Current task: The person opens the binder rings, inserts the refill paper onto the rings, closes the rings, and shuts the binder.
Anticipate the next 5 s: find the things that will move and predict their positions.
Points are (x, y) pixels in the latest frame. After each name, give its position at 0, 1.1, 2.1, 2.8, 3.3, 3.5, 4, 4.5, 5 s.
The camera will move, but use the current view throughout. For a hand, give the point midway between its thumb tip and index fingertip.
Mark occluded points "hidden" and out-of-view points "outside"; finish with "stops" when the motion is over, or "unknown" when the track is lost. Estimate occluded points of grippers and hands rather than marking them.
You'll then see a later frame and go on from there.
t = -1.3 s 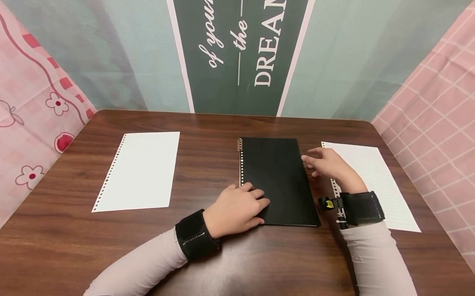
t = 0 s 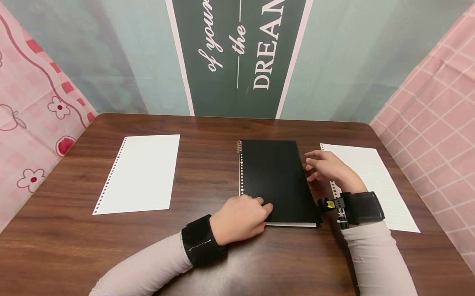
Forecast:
black ring binder: (276, 182) (275, 180) (276, 173) (274, 170) (273, 169) (272, 169) (271, 169) (266, 170) (259, 171)
left hand: (265, 219) (263, 219) (266, 215) (263, 216) (265, 217) (267, 213) (270, 208) (261, 204) (254, 203)
right hand: (312, 158) (310, 160) (313, 149) (307, 142) (305, 141) (303, 142) (299, 143) (286, 144) (275, 147)

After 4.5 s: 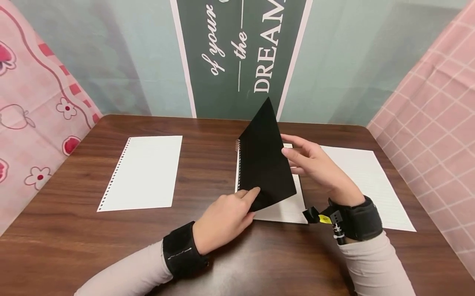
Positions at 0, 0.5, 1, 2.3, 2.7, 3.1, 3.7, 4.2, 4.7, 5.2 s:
black ring binder: (266, 167) (259, 168) (255, 169) (250, 174) (248, 175) (244, 174) (236, 175) stops
left hand: (261, 201) (255, 199) (250, 199) (237, 199) (233, 205) (230, 201) (211, 210) (208, 206) (206, 206) (201, 204)
right hand: (285, 143) (275, 146) (262, 155) (241, 173) (253, 165) (262, 159) (278, 150) (287, 150) (284, 162) (284, 165)

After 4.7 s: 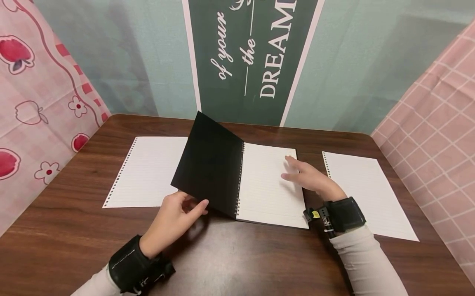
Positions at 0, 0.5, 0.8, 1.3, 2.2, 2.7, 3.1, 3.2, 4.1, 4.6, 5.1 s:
black ring binder: (239, 178) (238, 178) (238, 178) (238, 178) (245, 178) (249, 178) (250, 178) (250, 178) (250, 178) (251, 179) (253, 182)
left hand: (210, 206) (206, 204) (204, 204) (197, 202) (188, 199) (185, 206) (183, 212) (182, 213) (182, 214) (180, 213) (179, 210)
right hand: (288, 166) (288, 169) (287, 174) (288, 178) unknown

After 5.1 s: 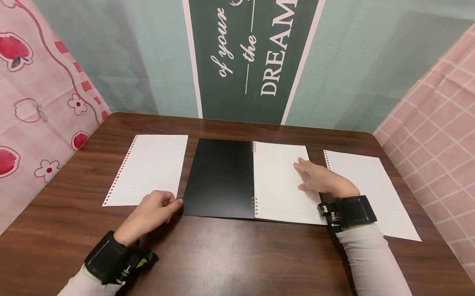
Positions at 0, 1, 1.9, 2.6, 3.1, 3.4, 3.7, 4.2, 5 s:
left hand: (179, 209) (231, 151) (248, 133) (257, 129) (257, 142) stops
right hand: (302, 176) (294, 150) (271, 131) (264, 128) (262, 142) stops

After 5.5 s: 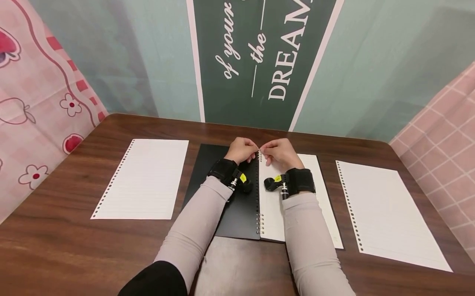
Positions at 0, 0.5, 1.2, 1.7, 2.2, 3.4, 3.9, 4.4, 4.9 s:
left hand: (263, 150) (260, 150) (262, 162) (262, 162) (262, 162) (262, 159) stops
right hand: (267, 150) (269, 152) (270, 161) (268, 163) (268, 163) (267, 152) stops

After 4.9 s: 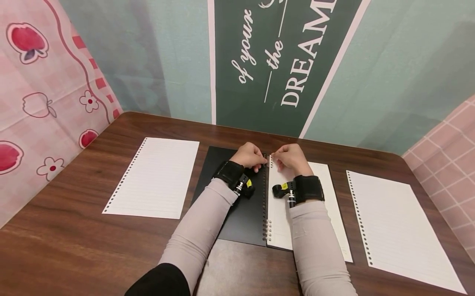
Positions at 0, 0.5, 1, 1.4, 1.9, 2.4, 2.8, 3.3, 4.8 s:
left hand: (270, 163) (268, 162) (268, 159) (266, 162) (266, 199) (265, 217) (266, 222) (266, 222) (265, 242)
right hand: (280, 157) (279, 157) (289, 156) (307, 165) (310, 198) (290, 217) (281, 225) (280, 225) (282, 243)

